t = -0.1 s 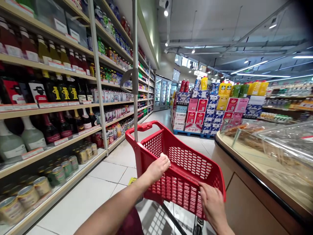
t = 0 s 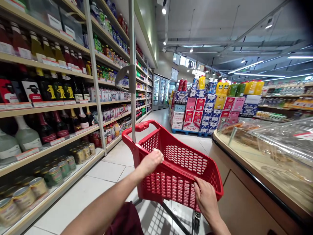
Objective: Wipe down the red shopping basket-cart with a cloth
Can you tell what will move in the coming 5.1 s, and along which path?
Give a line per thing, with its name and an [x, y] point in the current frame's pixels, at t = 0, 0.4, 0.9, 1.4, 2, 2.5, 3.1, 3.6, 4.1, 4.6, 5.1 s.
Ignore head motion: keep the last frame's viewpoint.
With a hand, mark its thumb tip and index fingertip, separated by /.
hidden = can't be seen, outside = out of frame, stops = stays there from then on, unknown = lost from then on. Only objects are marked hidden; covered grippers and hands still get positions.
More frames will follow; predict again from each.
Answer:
small white cloth: [159, 155] [159, 156] [167, 162] [157, 160] [195, 173] [193, 169] [217, 173] [190, 166] [187, 165] [145, 148] [145, 179]
left hand: [162, 158]/[163, 158] [161, 159]/[164, 157] [164, 164]/[167, 155] [153, 166]/[155, 153] [162, 171]/[162, 156] [161, 170]/[161, 156] [165, 172]/[163, 157] [165, 173]/[164, 157] [161, 172]/[164, 157] [135, 159]/[140, 144] [132, 157]/[142, 145]
right hand: [196, 186]/[195, 178] [202, 188]/[198, 180] [193, 181]/[193, 171] [164, 166]/[159, 157] [199, 179]/[190, 167] [199, 178]/[195, 169] [215, 183]/[208, 169] [201, 179]/[193, 166] [195, 178]/[186, 165] [148, 157]/[144, 150] [144, 181]/[139, 177]

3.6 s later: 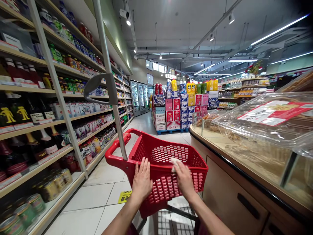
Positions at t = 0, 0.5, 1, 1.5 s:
small white cloth: [174, 164] [171, 164] [129, 159] [134, 190]
left hand: [152, 178]/[150, 162] [148, 179]/[149, 163] [120, 174]/[123, 156] [116, 173]/[126, 157]
right hand: [186, 173]/[177, 163] [180, 174]/[171, 164] [133, 168]/[128, 161] [133, 193]/[127, 191]

